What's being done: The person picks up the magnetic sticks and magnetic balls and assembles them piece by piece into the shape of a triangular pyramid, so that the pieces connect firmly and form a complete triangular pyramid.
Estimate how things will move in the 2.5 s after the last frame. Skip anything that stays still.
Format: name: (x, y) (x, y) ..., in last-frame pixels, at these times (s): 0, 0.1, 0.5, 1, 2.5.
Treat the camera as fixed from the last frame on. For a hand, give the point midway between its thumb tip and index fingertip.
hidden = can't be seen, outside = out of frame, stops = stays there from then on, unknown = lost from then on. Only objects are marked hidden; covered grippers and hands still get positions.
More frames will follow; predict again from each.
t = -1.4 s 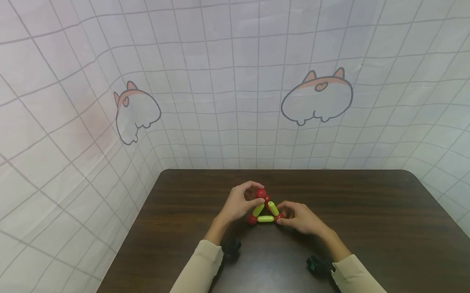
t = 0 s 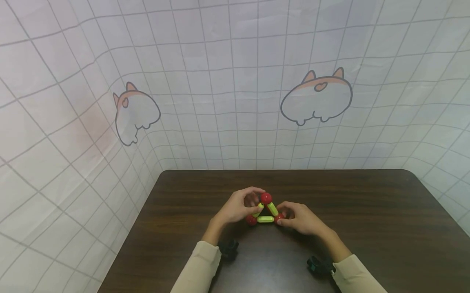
left hand: (262, 199) (262, 200) (262, 200) (261, 199) (252, 214)
right hand: (274, 214) (274, 214) (274, 213) (267, 201) (271, 210)

